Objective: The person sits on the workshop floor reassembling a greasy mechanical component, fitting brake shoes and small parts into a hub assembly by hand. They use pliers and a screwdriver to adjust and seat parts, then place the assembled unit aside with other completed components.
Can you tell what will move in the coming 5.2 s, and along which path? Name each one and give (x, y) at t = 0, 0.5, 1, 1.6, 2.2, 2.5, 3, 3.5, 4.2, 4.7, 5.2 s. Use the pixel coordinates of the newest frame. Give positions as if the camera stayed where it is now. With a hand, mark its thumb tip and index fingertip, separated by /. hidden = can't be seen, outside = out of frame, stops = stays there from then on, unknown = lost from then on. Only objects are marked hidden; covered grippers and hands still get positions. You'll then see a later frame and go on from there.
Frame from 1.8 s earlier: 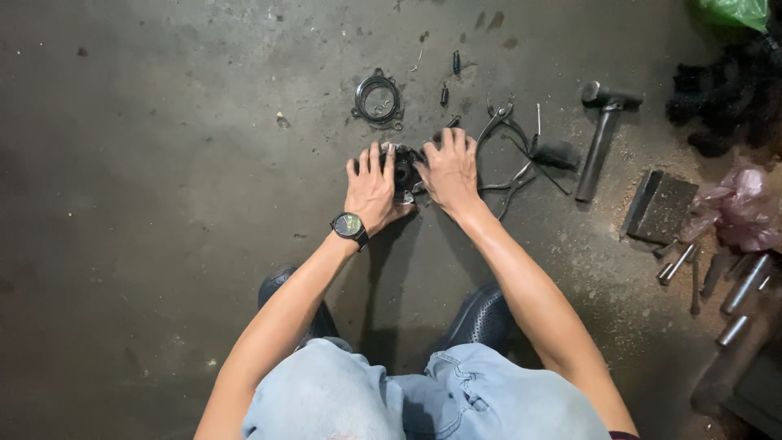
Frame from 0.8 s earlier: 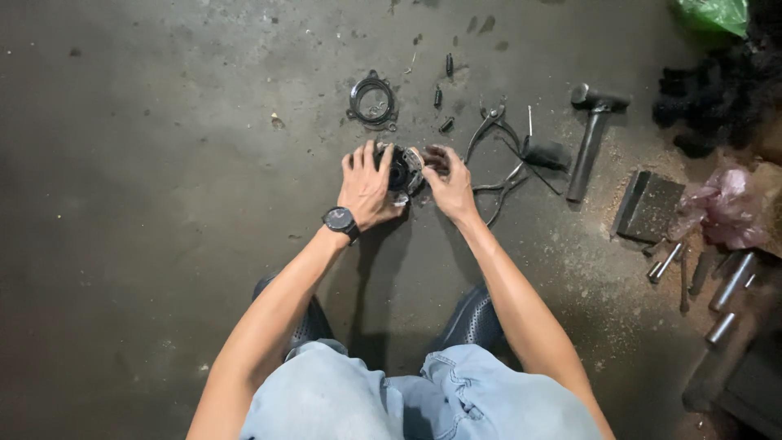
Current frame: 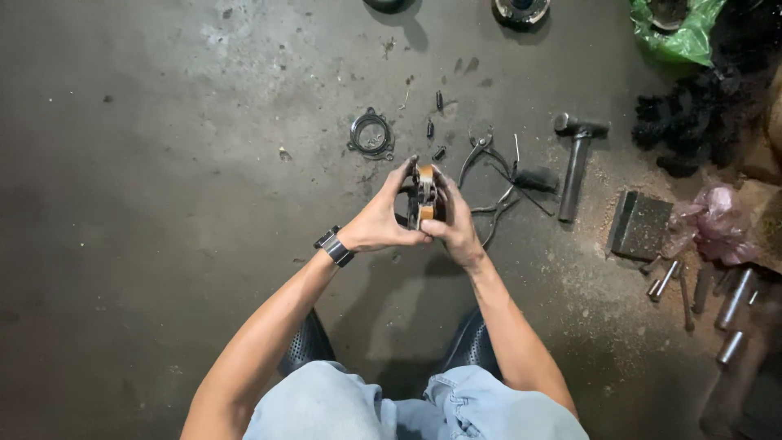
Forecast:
round three-shoe clutch hub assembly: (422, 197) (426, 206) (411, 197) (413, 216) (418, 201) (415, 206) (410, 201) (391, 183) stops
dark steel pliers: (480, 152) (480, 152) (480, 152) (480, 152) (480, 152) (480, 152) (480, 152) (480, 152) (488, 143) (565, 105) (420, 196)
small black coil spring: (439, 154) (439, 154) (439, 154) (439, 154) (439, 154) (439, 154) (439, 154) (443, 155) (352, 155) (363, 159) (376, 168)
left hand: (427, 241)/(410, 157) (417, 245)/(430, 172) (417, 242)/(404, 154) (417, 255)/(415, 177) (419, 254)/(411, 158) (416, 257)/(414, 165) (412, 241)/(406, 167) (391, 207)/(410, 174) (349, 158)/(355, 156) (358, 162)/(362, 158) (369, 171)/(374, 160)
right hand: (426, 225)/(429, 170) (450, 179)/(425, 180) (414, 236)/(416, 166) (440, 190)/(427, 172) (414, 243)/(427, 166) (410, 250)/(425, 170) (412, 236)/(418, 170) (452, 152)/(447, 139) (482, 130)/(516, 122) (560, 86)/(547, 88) (415, 206)/(413, 217)

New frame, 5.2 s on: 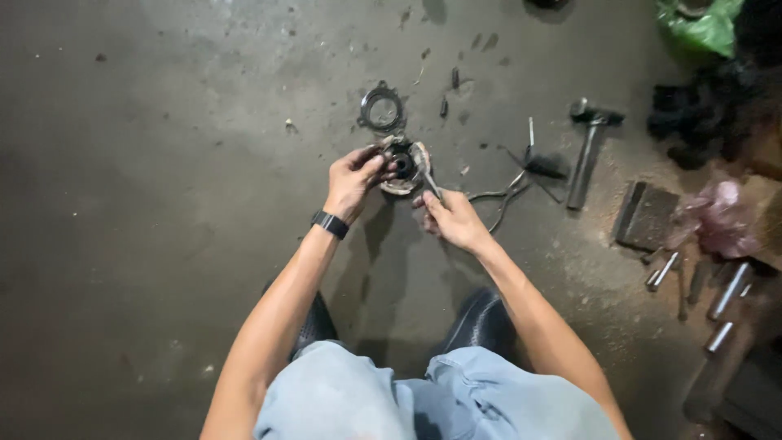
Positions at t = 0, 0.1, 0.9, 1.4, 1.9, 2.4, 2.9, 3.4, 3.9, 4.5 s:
dark steel pliers: (433, 187) (415, 188) (410, 196) (410, 203) (412, 203) (415, 195) stops
small black coil spring: (386, 155) (391, 155) (392, 170) (397, 174) (400, 173) (388, 157) (389, 157) (394, 161) (399, 171) (401, 174)
left hand: (378, 158)/(383, 146) (381, 157)/(385, 146) (384, 180)/(391, 165) (390, 182)/(400, 168) (392, 182)/(402, 169) (383, 163)/(380, 147) (383, 159)/(384, 146) (385, 162)/(389, 148) (391, 177)/(397, 164) (393, 178)/(400, 167)
right hand: (425, 197)/(421, 208) (418, 197)/(412, 210) (410, 203)/(415, 212) (401, 220)/(402, 230) (402, 216)/(398, 227) (415, 205)/(403, 218) (409, 206)/(406, 221) (409, 206)/(419, 225) (413, 207)/(423, 223) (407, 207)/(406, 223)

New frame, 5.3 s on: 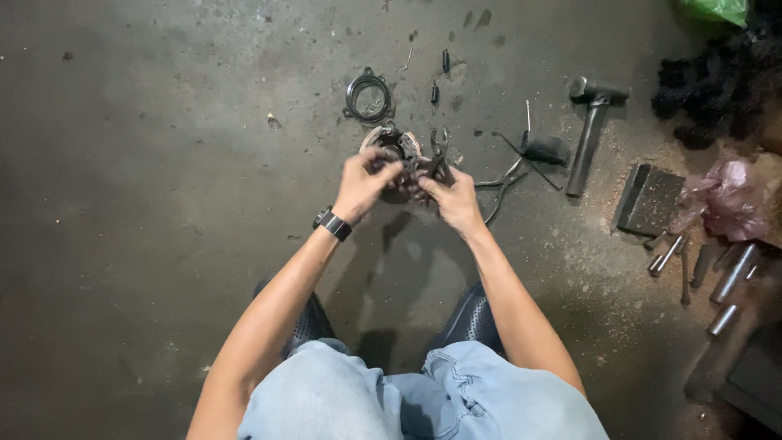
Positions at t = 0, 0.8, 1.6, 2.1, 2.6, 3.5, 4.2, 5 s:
dark steel pliers: (437, 161) (454, 163) (409, 158) (458, 134) (467, 178) (475, 142) (405, 180) (400, 185)
small black coil spring: (435, 92) (435, 92) (435, 92) (435, 92) (435, 92) (386, 133) (386, 144) (387, 153)
left hand: (397, 168)/(395, 159) (396, 185)/(393, 173) (388, 178)/(391, 169) (364, 181)/(339, 156) (393, 139)/(385, 112) (380, 136)/(385, 122) (378, 150)/(382, 137) (378, 163)/(387, 147)
right hand: (421, 179)/(417, 172) (448, 171)/(447, 169) (400, 154)/(403, 149) (438, 129)/(440, 131) (452, 177)/(452, 170) (460, 155)/(438, 154) (402, 189)/(411, 204) (394, 193)/(393, 205)

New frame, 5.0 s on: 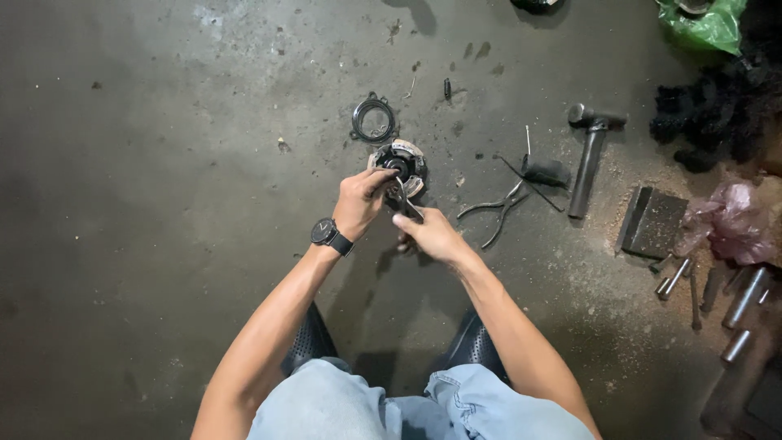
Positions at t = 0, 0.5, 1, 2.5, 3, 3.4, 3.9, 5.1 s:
dark steel pliers: (407, 207) (407, 200) (407, 200) (409, 204) (409, 207) (429, 146) (443, 178) (461, 171)
small black coil spring: (395, 176) (397, 166) (385, 159) (395, 176) (396, 177) (373, 190) (392, 176) hidden
left hand: (386, 185)/(394, 171) (388, 175)/(397, 159) (382, 167)/(377, 152) (391, 182)/(396, 171) (391, 184)/(397, 172) (375, 192)/(370, 185) (394, 178)/(395, 175) (397, 196)/(405, 184)
right hand: (401, 215)/(400, 227) (403, 212)/(400, 223) (409, 206)/(396, 212) (398, 216)/(401, 226) (400, 219)/(402, 232) (425, 157)/(431, 140) (430, 192)/(428, 180) (447, 161)/(448, 155)

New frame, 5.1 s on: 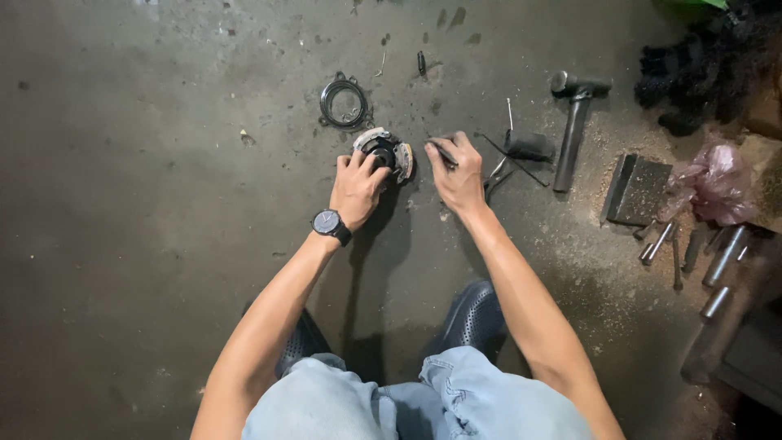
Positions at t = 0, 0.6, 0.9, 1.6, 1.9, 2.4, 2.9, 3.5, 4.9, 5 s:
round three-shoe clutch hub assembly: (384, 158) (383, 158) (388, 157) (389, 155) (390, 154) (390, 154) (386, 157) (385, 157) (407, 158) (407, 158)
dark steel pliers: (445, 155) (443, 176) (443, 157) (447, 172) (418, 177) (423, 173) (445, 174) (428, 165) (481, 156) (479, 148)
left hand: (380, 184)/(387, 170) (381, 187)/(387, 172) (387, 186)/(385, 166) (397, 186)/(397, 174) (387, 170)/(387, 157) (395, 190)/(395, 177) (382, 186)/(391, 173) (385, 187)/(390, 176) (432, 75)/(433, 65) (433, 80)/(436, 67)
right hand: (430, 145)/(431, 138) (416, 151)/(416, 152) (421, 142)/(423, 138) (433, 164)/(439, 177) (405, 186)/(406, 166) (413, 181)/(412, 173) (444, 157)/(437, 166) (411, 149)/(411, 150) (472, 161)/(452, 153) (473, 160)/(450, 153)

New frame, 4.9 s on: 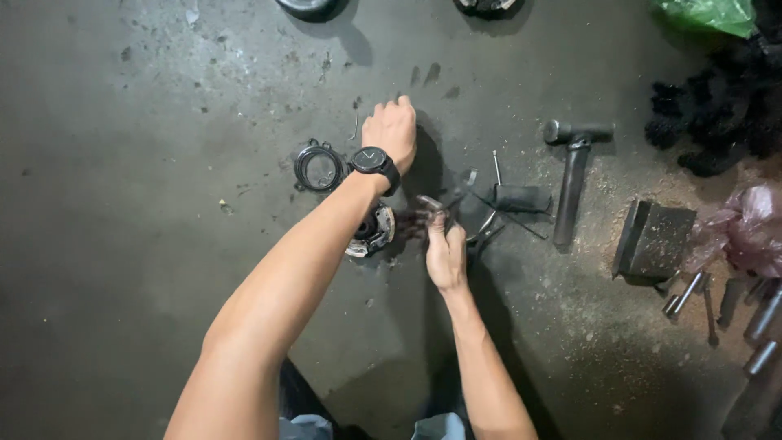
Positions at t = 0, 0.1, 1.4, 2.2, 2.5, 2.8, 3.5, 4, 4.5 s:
dark steel pliers: (450, 205) (447, 197) (375, 233) (380, 240) (381, 239) (382, 232) (380, 241) (381, 238) (379, 235)
small black coil spring: hidden hidden (338, 182) (357, 208) (358, 209) (354, 197) (359, 210) stops
left hand: (399, 123)/(400, 112) (401, 127)/(404, 114) (335, 193)/(338, 178) (352, 218)/(353, 204) (354, 218)/(357, 203) (346, 204)/(346, 193) (352, 219)/(356, 206) stops
right hand: (438, 212)/(422, 201) (438, 211)/(421, 201) (372, 251)/(385, 257) (375, 254)/(384, 258) (376, 250)/(377, 257) (379, 249)/(385, 252) (377, 255)/(383, 258) (372, 258)/(375, 261) (373, 252)/(371, 255)

